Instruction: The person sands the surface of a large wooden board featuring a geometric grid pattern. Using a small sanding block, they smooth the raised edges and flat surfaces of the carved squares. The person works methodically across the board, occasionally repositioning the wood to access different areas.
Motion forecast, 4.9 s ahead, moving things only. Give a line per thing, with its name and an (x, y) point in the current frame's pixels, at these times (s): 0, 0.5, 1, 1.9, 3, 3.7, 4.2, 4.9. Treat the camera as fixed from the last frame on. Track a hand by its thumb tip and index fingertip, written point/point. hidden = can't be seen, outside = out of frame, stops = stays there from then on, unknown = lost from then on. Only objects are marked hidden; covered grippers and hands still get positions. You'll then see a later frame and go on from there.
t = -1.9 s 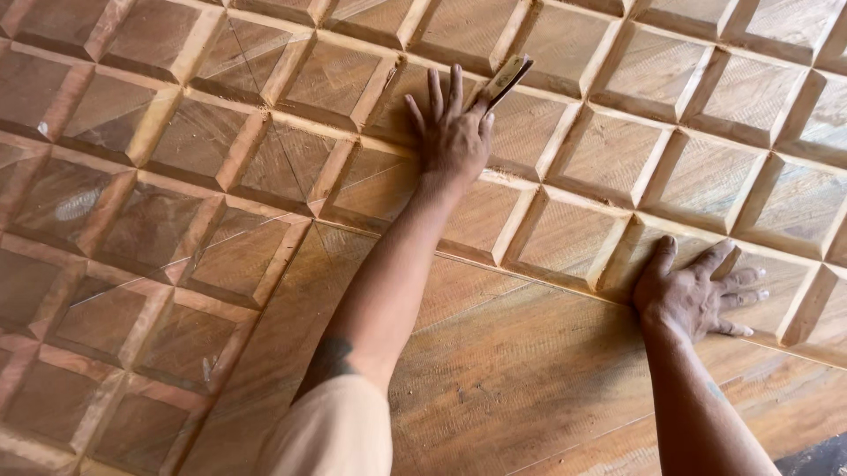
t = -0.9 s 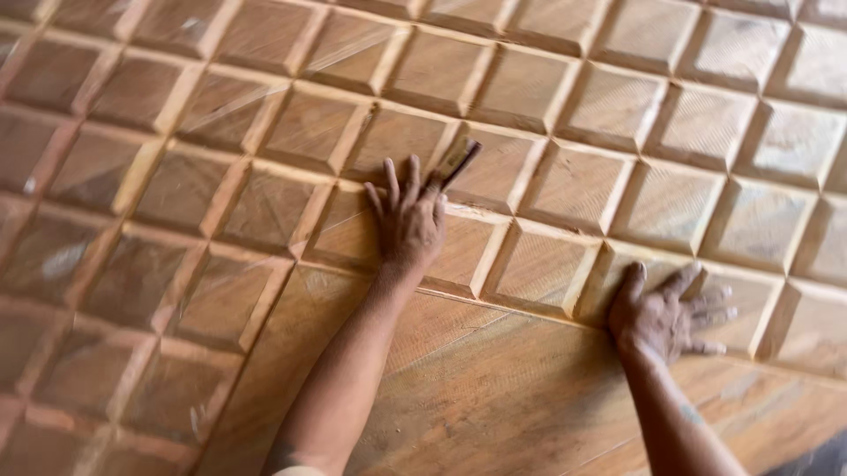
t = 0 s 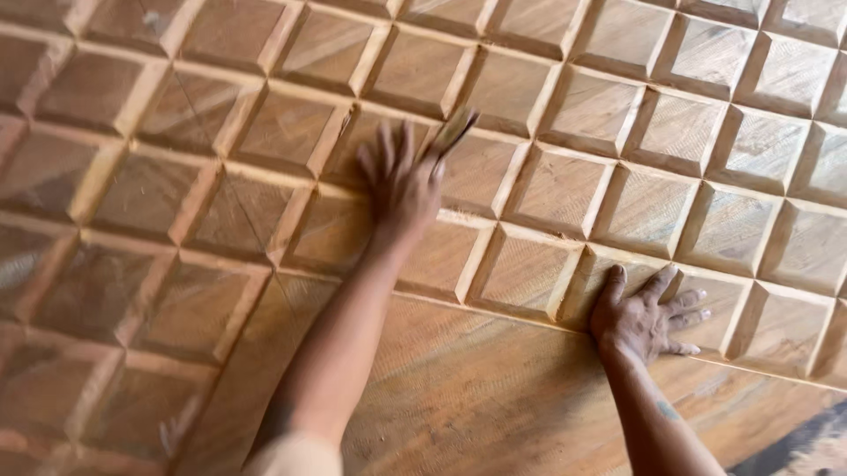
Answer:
small dark sanding block: (450, 135) (390, 200) (409, 184) (467, 100) (448, 130) (451, 155) (474, 106) (447, 160)
left hand: (442, 156)/(445, 141) (378, 240)/(364, 216) (409, 200)/(394, 169) (464, 118)/(462, 120) (444, 138)/(447, 135) (458, 156)/(448, 154) (472, 116)/(466, 117) (450, 163)/(449, 160)

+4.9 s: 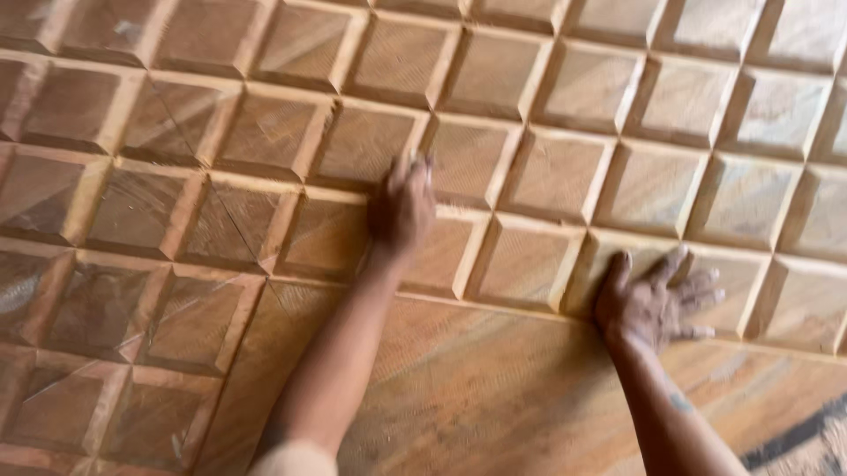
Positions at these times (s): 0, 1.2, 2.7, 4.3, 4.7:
small dark sanding block: (425, 165) (386, 336) hidden (391, 203) (396, 185)
left hand: (428, 167)/(427, 164) (389, 357)/(381, 327) unknown
right hand: (619, 255)/(685, 254) (613, 273)/(676, 258) (438, 462)/(414, 422) (375, 216)/(387, 211) (374, 205)/(390, 204)

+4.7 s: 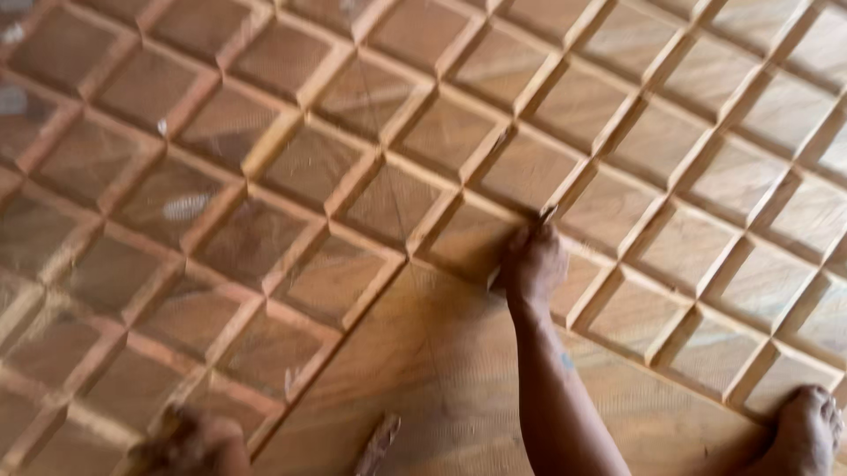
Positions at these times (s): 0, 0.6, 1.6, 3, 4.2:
small dark sanding block: (543, 221) (536, 228) (409, 245) (432, 266) (530, 273)
left hand: (183, 405)/(134, 452) (179, 406)/(129, 460) (169, 404)/(117, 462) (164, 412)/(125, 459) (173, 397)/(121, 457)
right hand: (518, 232)/(528, 235) (514, 245)/(525, 240) (394, 277)/(384, 282) (448, 272)/(441, 271) (518, 281)/(524, 281)

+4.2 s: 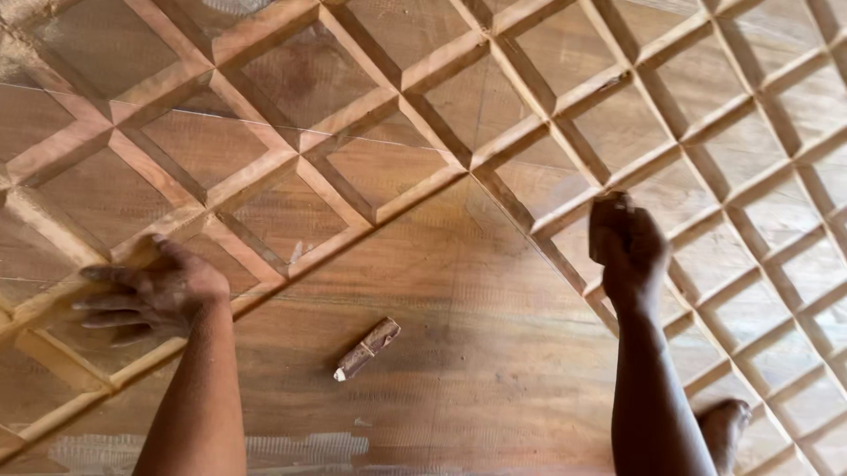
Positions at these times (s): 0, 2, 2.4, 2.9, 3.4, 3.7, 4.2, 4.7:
small dark sanding block: (606, 222) outside (716, 448) (698, 425) (706, 438) (717, 447) (666, 378) (663, 365)
left hand: (155, 223)/(75, 271) (283, 390)/(219, 391) (413, 443)/(347, 440) (449, 432)/(388, 436) (448, 432)/(389, 432) (445, 442)/(384, 442) (444, 439)/(383, 441) (440, 426)/(384, 432)
right hand: (589, 227)/(594, 228) outside (721, 452)/(725, 456) (705, 427)/(711, 429) (701, 428)/(710, 434) (704, 429)/(714, 437) (676, 390)/(690, 399) (668, 375)/(681, 384)

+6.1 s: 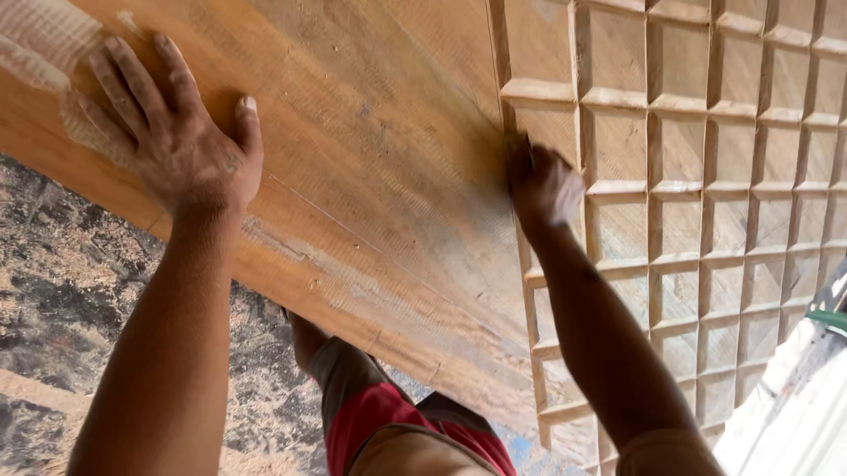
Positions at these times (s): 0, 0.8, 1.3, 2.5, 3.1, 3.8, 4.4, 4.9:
small dark sanding block: (520, 153) (516, 79) (510, 58) (510, 71) (502, 24) (513, 64) outside (514, 61)
left hand: (246, 92)/(148, 31) (245, 92)/(153, 34) (233, 45)/outside outside outside outside outside outside
right hand: (524, 171)/(529, 191) (521, 81)/(525, 121) (515, 26)/(519, 65) (510, 22)/(518, 67) (501, 4)/(509, 48) (514, 29)/(521, 66) outside/(518, 38) (513, 5)/(524, 53)

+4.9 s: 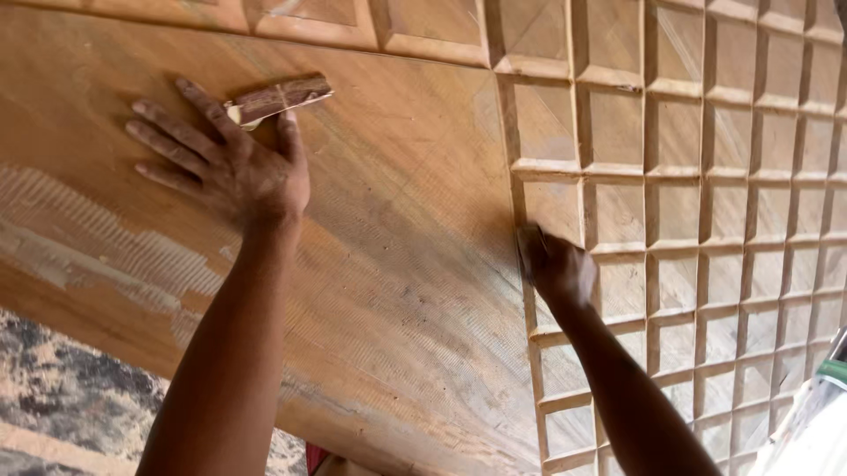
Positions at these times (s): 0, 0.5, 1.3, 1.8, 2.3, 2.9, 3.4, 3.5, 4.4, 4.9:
small dark sanding block: (531, 243) (527, 202) (517, 145) (517, 88) (520, 163) (515, 84) (524, 168) (525, 135) (512, 104) (568, 381)
left hand: (295, 108)/(178, 75) (294, 107)/(181, 75) (291, 113)/(176, 76) (291, 112)/(179, 78) (287, 111)/(174, 81) (291, 114)/(179, 80) (293, 109)/(183, 79) (292, 107)/(183, 78) (298, 110)/(182, 75) (340, 170)/(232, 126)
right hand: (531, 204)/(539, 234) (529, 194)/(536, 227) (522, 133)/(523, 166) (516, 82)/(526, 119) (519, 131)/(529, 165) (517, 86)/(526, 123) (532, 110)/(541, 149) (524, 115)/(532, 152) (521, 110)/(524, 141) (570, 353)/(555, 405)

